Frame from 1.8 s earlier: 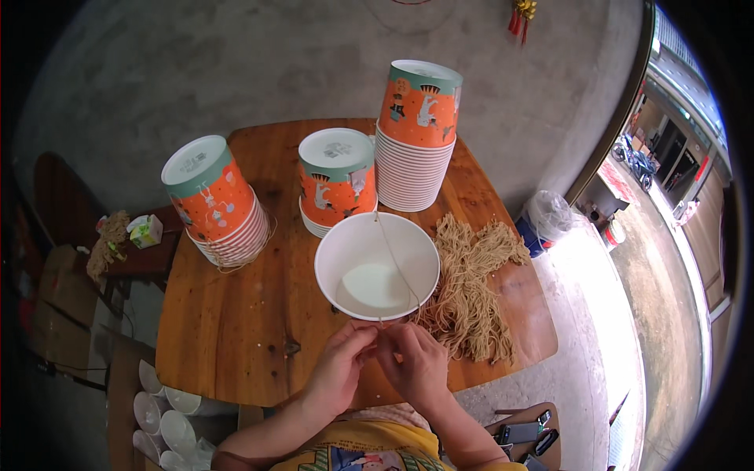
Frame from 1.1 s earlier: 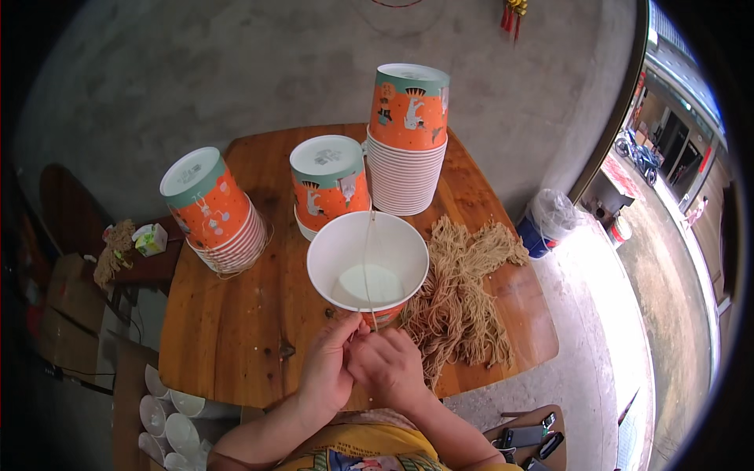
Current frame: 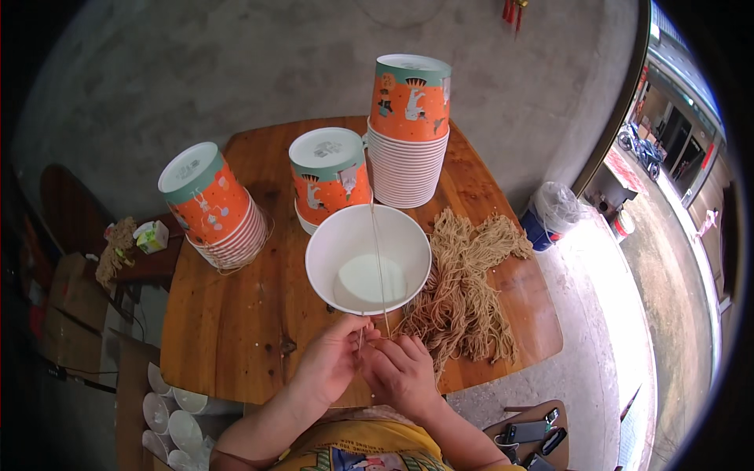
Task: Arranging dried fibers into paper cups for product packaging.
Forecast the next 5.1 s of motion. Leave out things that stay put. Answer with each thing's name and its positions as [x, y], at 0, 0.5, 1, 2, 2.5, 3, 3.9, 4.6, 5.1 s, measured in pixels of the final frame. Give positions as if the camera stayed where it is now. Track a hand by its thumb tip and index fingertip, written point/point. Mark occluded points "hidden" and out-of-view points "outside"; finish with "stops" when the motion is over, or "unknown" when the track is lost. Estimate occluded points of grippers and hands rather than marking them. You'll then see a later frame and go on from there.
orange and green paper cup: [369, 263] [370, 263] [330, 256] [196, 148] [193, 162] [194, 177] [202, 187] stops
orange and green paper cup: [330, 175] [330, 175] [330, 175] [330, 175] [330, 175] [330, 175] [330, 175] [320, 174] [316, 144]
piece of jute twine: [381, 271] [393, 254] hidden hidden [219, 191] [217, 232] hidden hidden hidden
left hand: [361, 317]/[368, 320] outside/[415, 468] outside [162, 192]/[153, 130] [193, 185]/[163, 149] [181, 200]/[166, 178] [185, 217]/[170, 196] [346, 263]/[332, 230] [334, 234]/[318, 209]
right hand: [369, 364]/[370, 351] [426, 325]/[411, 296] [402, 230]/[404, 232] [257, 148]/[258, 156] [259, 140]/[250, 138] [227, 184]/[242, 160] [233, 214]/[238, 184] [338, 170]/[339, 156] [334, 145]/[338, 128]

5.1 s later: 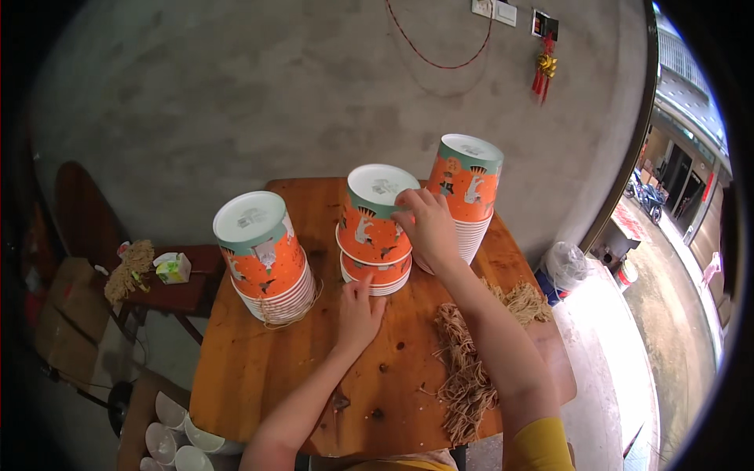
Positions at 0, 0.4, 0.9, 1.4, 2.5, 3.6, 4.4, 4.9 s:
orange and green paper cup: [378, 214] [405, 178] [377, 330] [386, 331] [383, 334] stops
piece of jute twine: hidden hidden hidden hidden [394, 415] [391, 417] [405, 378] [406, 376]
left hand: [382, 298]/[368, 274] [366, 240]/[371, 219] [377, 377]/[396, 357] [416, 378]/[431, 353] [389, 412]/[386, 423] [387, 421]/[378, 421] [385, 385]/[409, 363] [388, 385]/[412, 362]
right hand: [398, 219]/[403, 204] [476, 244]/[482, 224] [476, 340]/[473, 334] [472, 335]/[475, 333] [399, 423]/[402, 412] [396, 422]/[397, 418] [408, 383]/[416, 378] [406, 380]/[414, 375]

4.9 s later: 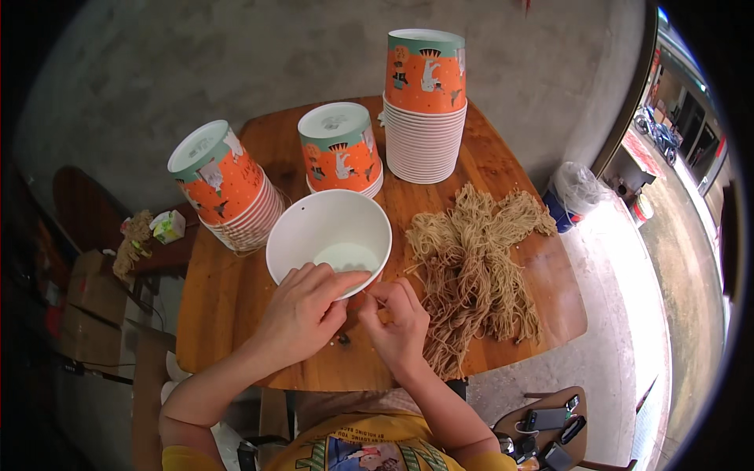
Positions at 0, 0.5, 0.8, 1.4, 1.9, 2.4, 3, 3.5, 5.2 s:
piece of jute twine: [365, 294] [363, 290] [361, 285] [365, 261] [381, 270] [382, 274] [390, 274] [393, 280] [388, 276]
left hand: [340, 304]/[365, 275] [355, 285]/[358, 287] [345, 271]/[338, 269] [364, 284]/[368, 253] [365, 272]/[367, 272] [379, 280]/[381, 283] [379, 276]/[383, 284] [377, 280]/[382, 276] [369, 276]/[375, 263]
right hand: [368, 299]/[373, 293] [366, 294]/[372, 289] [368, 294]/[377, 283] [367, 269]/[366, 268] [397, 262]/[392, 255] [385, 222]/[378, 226] [384, 302]/[389, 300] [377, 311]/[375, 297] [396, 301]/[399, 278]

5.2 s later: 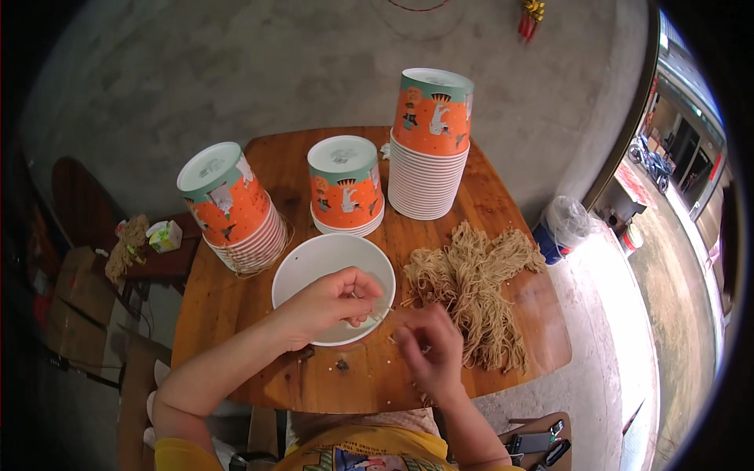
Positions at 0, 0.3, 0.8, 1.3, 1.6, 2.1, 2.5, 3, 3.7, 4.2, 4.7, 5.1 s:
piece of jute twine: [390, 310] [393, 319] [392, 313] [383, 320] [381, 324] [373, 325] [373, 326] [382, 320] [387, 325] stops
left hand: [373, 308]/[378, 297] [382, 316]/[387, 303] [381, 317]/[390, 301] [374, 326]/[379, 314] [372, 332]/[371, 321] [367, 324]/[363, 315] [369, 324]/[362, 315] [370, 321]/[369, 289] [379, 325]/[381, 289] [382, 325]/[386, 291] stops
right hand: [396, 333]/[401, 313] [400, 329]/[404, 312] [386, 328]/[396, 321] [384, 326]/[395, 325] [383, 330]/[394, 324] [378, 330]/[386, 326] [376, 335]/[386, 328] [386, 324]/[393, 315] [393, 332]/[401, 324] [392, 333]/[403, 323] [395, 332]/[403, 326] [395, 328]/[401, 325]

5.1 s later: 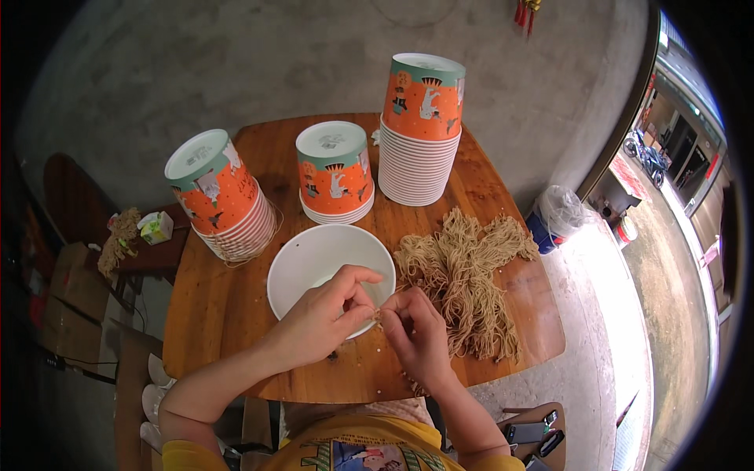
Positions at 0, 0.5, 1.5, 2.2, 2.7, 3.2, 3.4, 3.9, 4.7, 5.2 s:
piece of jute twine: [377, 313] [379, 315] [382, 320] [383, 321] [383, 324] [381, 330] [380, 330] [370, 331] [355, 330] [346, 330]
left hand: [371, 311]/[374, 281] [372, 313]/[371, 304] [374, 319]/[375, 301] [374, 323]/[378, 302] [375, 324]/[377, 313] [372, 315]/[375, 309] [371, 315]/[374, 310] [364, 313]/[370, 308] [352, 295]/[358, 287] [340, 328]/[356, 332]
right hand: [384, 316]/[390, 313] [383, 312]/[394, 306] [383, 329]/[393, 318] [389, 323]/[390, 319] [391, 333]/[391, 331] [385, 339]/[388, 339] [386, 342]/[387, 343] [370, 345]/[370, 347] [359, 352]/[361, 353] [347, 365]/[348, 360]

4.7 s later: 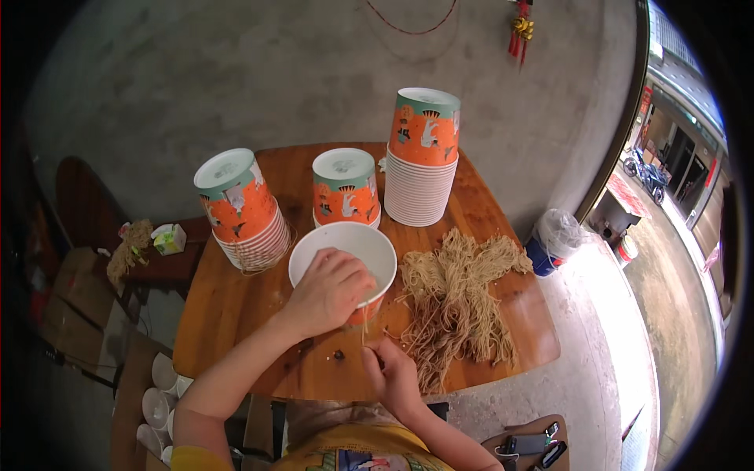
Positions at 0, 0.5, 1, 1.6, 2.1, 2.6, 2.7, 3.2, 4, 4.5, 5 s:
orange and green paper cup: [343, 272] [348, 269] [377, 265] [348, 263] [338, 259] [343, 259] [334, 263] [317, 272] stops
piece of jute twine: [364, 330] [356, 329] [342, 344] [373, 338] [298, 310] [340, 354] [329, 345] [352, 255] [360, 277] [371, 280] [366, 279]
left hand: [363, 296]/[369, 289] [350, 326]/[365, 331] [345, 309]/[355, 313] [319, 295]/[323, 298] [317, 355]/[319, 346] [361, 306]/[373, 282] [341, 309]/[357, 291] [260, 290]/[270, 288] [364, 353]/[360, 343] [350, 359]/[357, 346] [338, 354]/[341, 343]
right hand: [367, 350]/[368, 351] [356, 362]/[357, 355] [349, 374]/[345, 365] [308, 364]/[308, 350] [292, 409]/[275, 403] outside/[345, 462] outside/[346, 453] [433, 264]/[427, 280] [411, 296]/[394, 310] [360, 364]/[361, 334] [349, 356]/[354, 355]

